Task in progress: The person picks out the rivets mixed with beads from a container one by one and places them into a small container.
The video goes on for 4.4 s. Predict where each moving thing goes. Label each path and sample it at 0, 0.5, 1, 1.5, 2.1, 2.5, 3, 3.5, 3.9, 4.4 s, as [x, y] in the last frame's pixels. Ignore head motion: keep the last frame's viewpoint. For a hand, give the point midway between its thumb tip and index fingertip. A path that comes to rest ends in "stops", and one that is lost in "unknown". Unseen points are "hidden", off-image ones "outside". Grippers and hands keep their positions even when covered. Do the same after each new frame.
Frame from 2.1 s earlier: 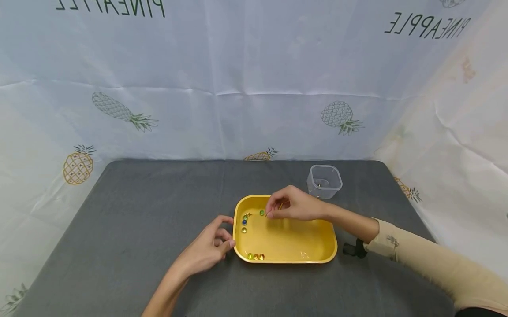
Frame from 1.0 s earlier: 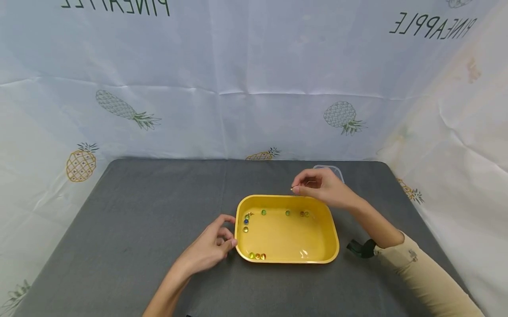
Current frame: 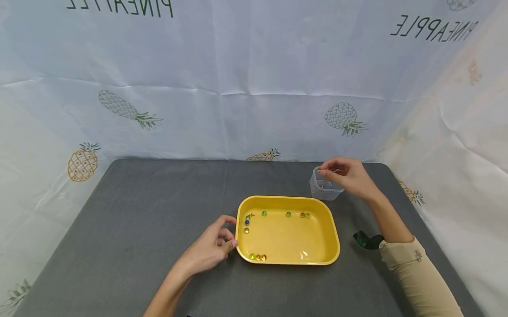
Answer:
right hand: [323, 174] [325, 175] [325, 176] [324, 176] [324, 176] [324, 176] [320, 176] [313, 177] [305, 184] [283, 200]

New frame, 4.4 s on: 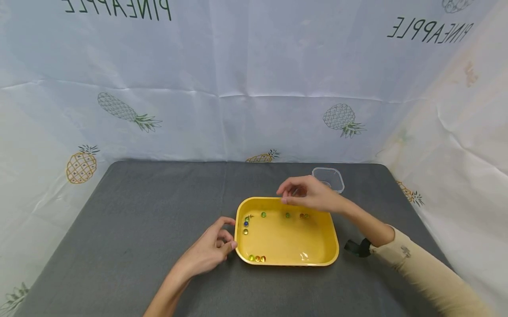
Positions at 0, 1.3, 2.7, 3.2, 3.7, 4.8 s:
small metal rivet: [252, 217] [252, 217] hidden [261, 230] [263, 224] [277, 201]
right hand: [282, 201] [257, 223] [258, 232] [261, 233] [264, 228] [279, 206]

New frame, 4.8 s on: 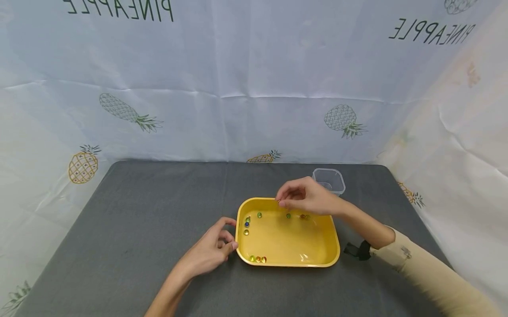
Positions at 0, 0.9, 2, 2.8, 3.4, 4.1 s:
small metal rivet: [278, 202] [300, 185] [320, 174] [328, 172] [331, 173] hidden
right hand: [280, 206] [302, 190] [324, 177] [330, 176] stops

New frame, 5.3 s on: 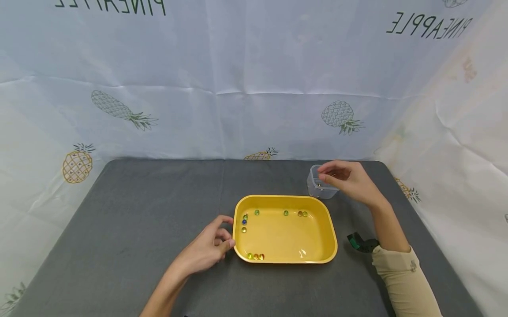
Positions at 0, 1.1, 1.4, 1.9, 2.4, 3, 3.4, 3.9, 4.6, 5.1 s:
right hand: [322, 177] [303, 189] [297, 194] [279, 203] [257, 210] [248, 217] [250, 221] [252, 224] [255, 236] [257, 240]

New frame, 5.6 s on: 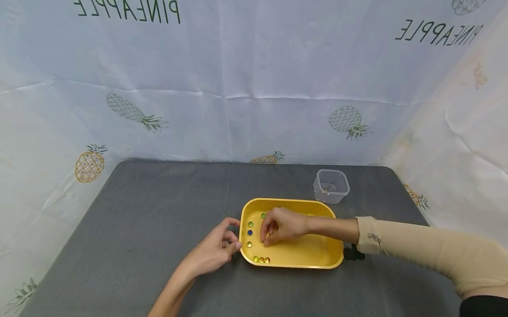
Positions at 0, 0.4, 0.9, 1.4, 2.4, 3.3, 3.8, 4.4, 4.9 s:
small metal rivet: [264, 243] [267, 237] [269, 230] [274, 220] [283, 206] [298, 191] [306, 186] [318, 181] [325, 178]
right hand: [263, 246] [268, 239] [269, 233] [274, 224] [284, 210] [300, 195] [308, 190] [322, 183] [328, 180]

